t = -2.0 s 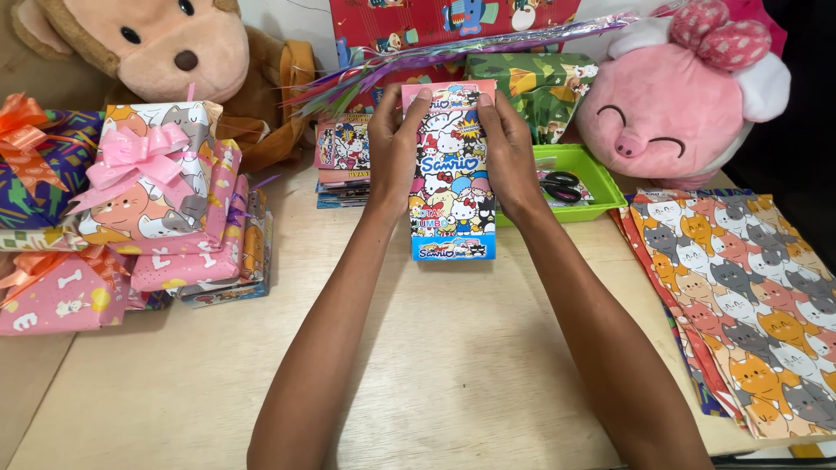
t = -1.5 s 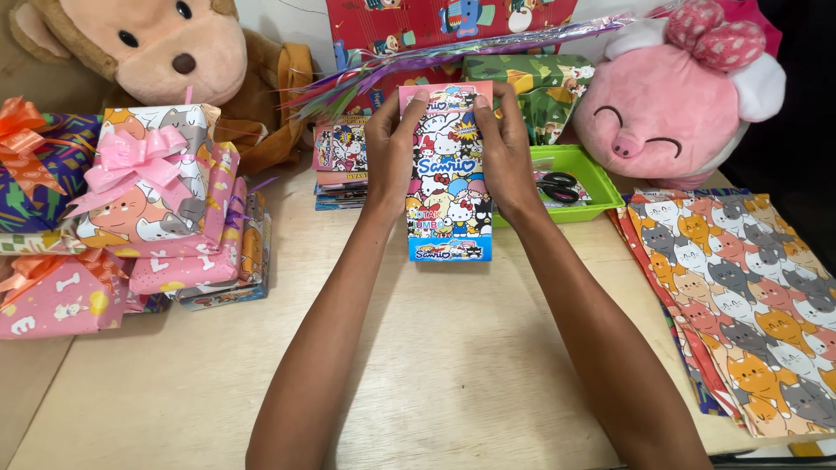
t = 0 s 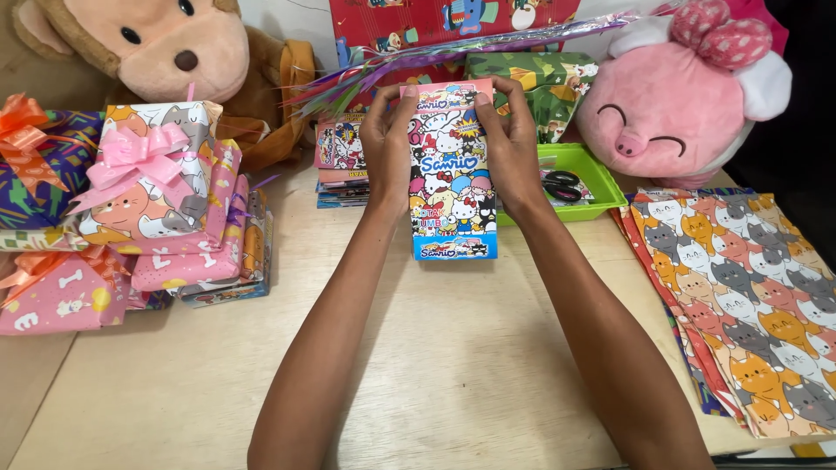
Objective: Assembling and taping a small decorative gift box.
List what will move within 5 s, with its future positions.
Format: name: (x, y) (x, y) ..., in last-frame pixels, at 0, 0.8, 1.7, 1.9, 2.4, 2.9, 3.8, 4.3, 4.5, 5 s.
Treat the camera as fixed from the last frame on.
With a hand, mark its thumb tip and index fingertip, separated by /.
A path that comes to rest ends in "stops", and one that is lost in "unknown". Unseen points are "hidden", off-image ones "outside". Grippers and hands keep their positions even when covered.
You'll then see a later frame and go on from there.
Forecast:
Sanrio cartoon gift box: (452, 171) (437, 185) (427, 196) (435, 212) (440, 212) (449, 195) (465, 150) (469, 158) (470, 157) (452, 118)
left hand: (411, 91)/(416, 98) (395, 99)/(409, 113) (427, 132)/(426, 84) (453, 144)/(459, 102) (468, 163)/(469, 139) (479, 148)/(445, 127) (434, 90)/(427, 85) (436, 98)/(433, 100) (438, 98)/(435, 93) (391, 80)/(394, 67)
right hand: (479, 98)/(481, 91) (488, 103)/(477, 104) (483, 122)/(487, 130) (478, 143)/(478, 146) (477, 140)/(474, 137) (474, 127)/(481, 110) (492, 134)/(508, 82) (497, 114)/(492, 98) (500, 111)/(495, 90) (485, 159)/(478, 79)

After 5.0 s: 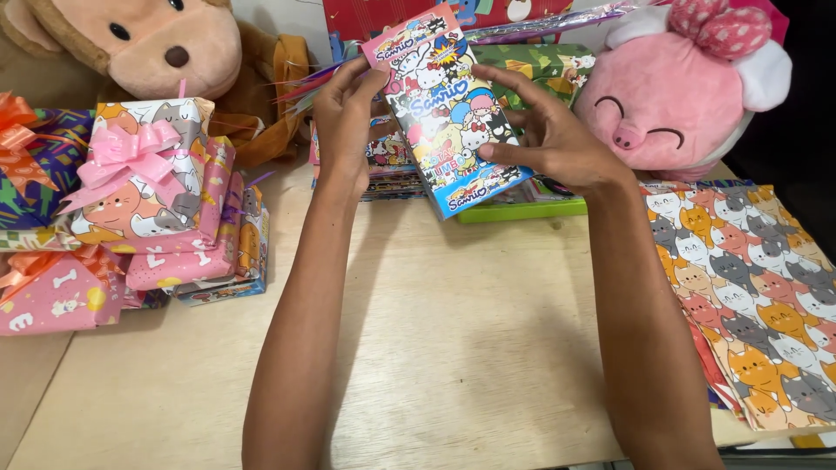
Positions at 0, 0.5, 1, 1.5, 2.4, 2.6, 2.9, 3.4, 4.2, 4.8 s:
Sanrio cartoon gift box: (447, 111) (447, 110) (459, 107) (464, 187) (466, 137) (458, 136) (452, 137) (456, 135) (445, 163) (439, 162)
left hand: (385, 73)/(388, 60) (385, 76)/(366, 60) (352, 58)/(365, 93) (475, 144)/(479, 94) (427, 89)/(435, 45) (416, 87)/(421, 66) (407, 96)/(405, 77) (440, 94)/(409, 36) (432, 76)/(434, 84) (426, 77)/(412, 102)
right hand: (480, 153)/(473, 71) (485, 160)/(481, 75) (516, 106)/(542, 56) (490, 148)/(493, 84) (504, 113)/(532, 63) (508, 126)/(518, 78) (498, 144)/(482, 96) (509, 108)/(498, 92) (504, 92)/(510, 93) (476, 119)/(496, 141)

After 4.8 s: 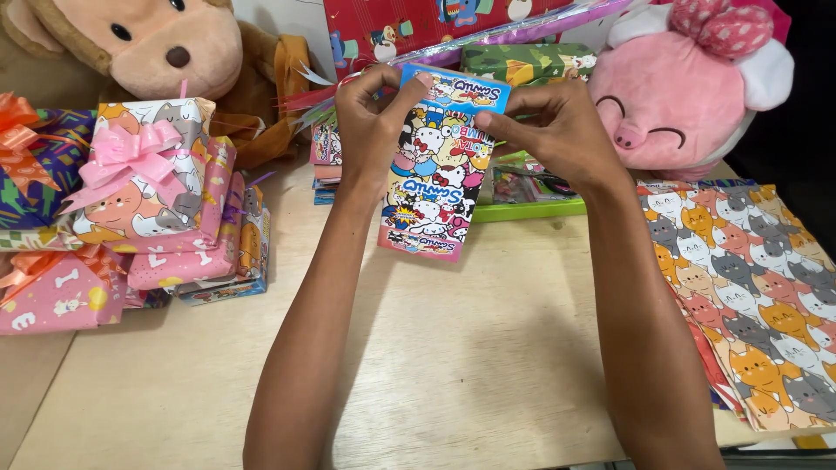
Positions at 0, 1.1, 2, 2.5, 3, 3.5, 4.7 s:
Sanrio cartoon gift box: (440, 163) (454, 157) (458, 184) (447, 178) (408, 183) (403, 177) (332, 173)
left hand: (427, 78)/(413, 103) (451, 103)/(453, 87) (455, 110)/(460, 100) (453, 144)/(454, 111) (393, 168)/(406, 153) (397, 154)/(396, 104) (448, 132)/(448, 106)
right hand: (477, 120)/(497, 142) (483, 104)/(481, 85) (480, 115)/(479, 102) (468, 141)/(466, 111) (420, 170)/(412, 152) (418, 172)/(417, 93) (489, 179)/(497, 171)

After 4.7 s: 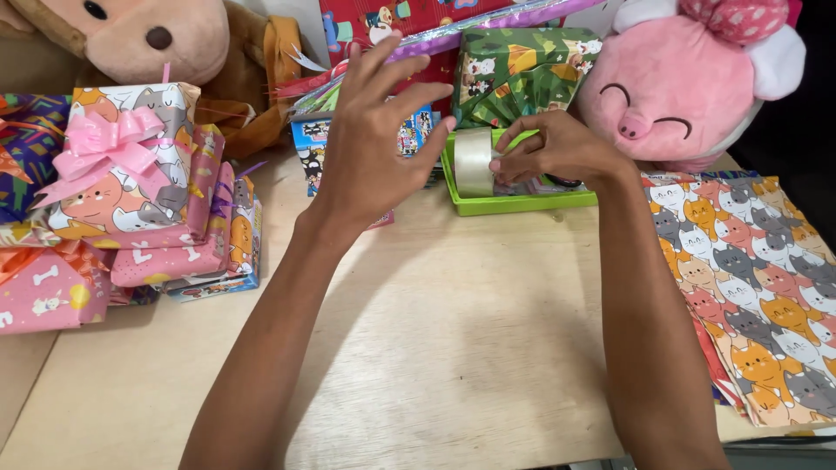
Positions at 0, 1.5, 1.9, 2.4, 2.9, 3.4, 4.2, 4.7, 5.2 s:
Sanrio cartoon gift box: (327, 163) (414, 155) (435, 181) (440, 190) (428, 196) (417, 253) (441, 256) (451, 254) (454, 197)
piece of clear tape: hidden hidden hidden hidden hidden hidden hidden (490, 145) (479, 97)
left hand: (450, 120)/(450, 92) (378, 102)/(384, 95) (416, 109)/(409, 94) (432, 125)/(429, 106) (421, 128)/(417, 116) (447, 183)/(448, 176) (464, 189)/(463, 179) (468, 187)/(466, 175) (437, 139)/(433, 131)
right hand: (491, 169)/(499, 161) (429, 140)/(427, 96) (460, 117)/(443, 91) (458, 126)/(447, 111) (478, 89)/(474, 73) (493, 154)/(496, 155) (494, 154)/(499, 154) (485, 154)/(493, 154) (471, 125)/(474, 105)

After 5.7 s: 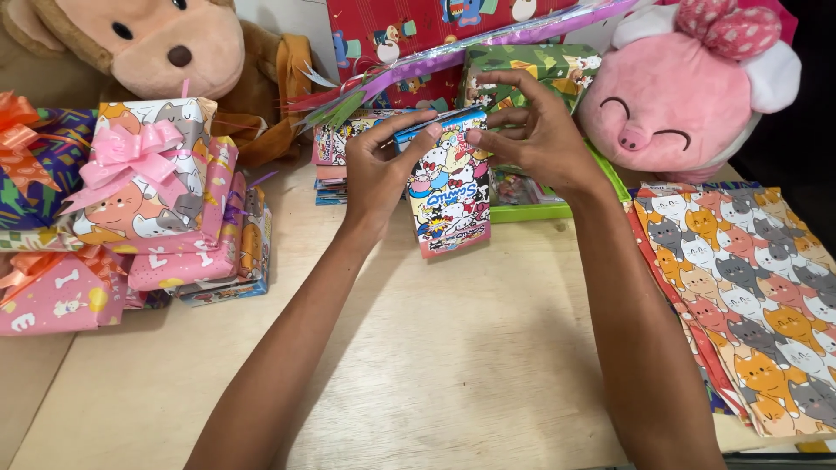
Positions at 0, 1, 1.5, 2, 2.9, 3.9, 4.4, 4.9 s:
Sanrio cartoon gift box: (448, 183) (456, 117) (452, 171) (454, 131) (459, 113) (439, 128) (437, 123) (439, 131)
piece of clear tape: (481, 80) (500, 32) (469, 78) (486, 36) (495, 54) (469, 68) (473, 93) (475, 112)
left hand: (437, 130)/(435, 116) (454, 139)/(452, 104) (455, 190)/(459, 95) (461, 139)/(443, 73) (489, 163)/(472, 86) (472, 170)/(452, 95) (470, 175)/(450, 97) (471, 183)/(458, 100)
right hand: (467, 137)/(477, 84) (476, 88)/(497, 40) (461, 156)/(473, 90) (454, 109)/(484, 50) (472, 92)/(501, 63) (456, 121)/(471, 81) (477, 91)/(476, 94) (476, 118)/(475, 123)

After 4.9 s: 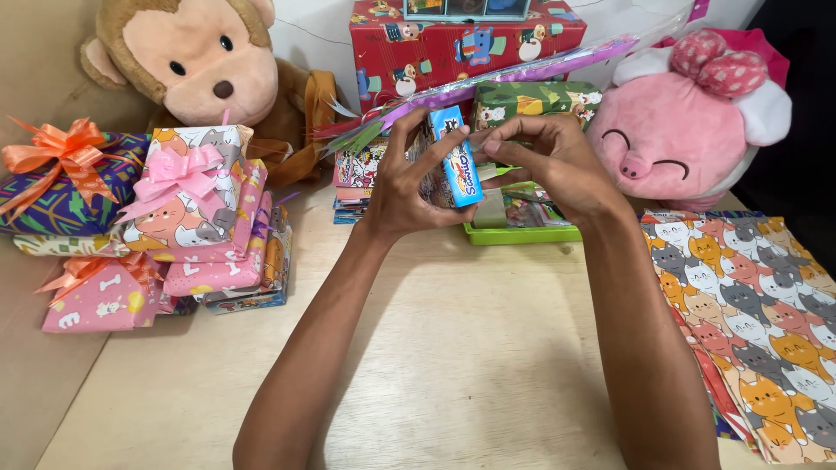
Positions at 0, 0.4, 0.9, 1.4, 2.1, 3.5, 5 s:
Sanrio cartoon gift box: (448, 158) (450, 161) (455, 152) (443, 178) (442, 186) (434, 187) (436, 202)
piece of clear tape: (479, 142) (479, 144) (493, 128) (475, 144) (474, 153) (460, 166) (456, 183)
left hand: (476, 205)/(465, 132) (477, 206)/(466, 136) (468, 163)/(451, 101) (460, 154)/(452, 147) (452, 169)/(452, 160) (450, 159)/(446, 164) (463, 165)/(451, 182)
right hand: (480, 147)/(480, 152) (480, 158)/(476, 161) (467, 168)/(502, 133) (456, 195)/(482, 147) (461, 201)/(472, 164) (470, 174)/(468, 173) (455, 202)/(460, 198)

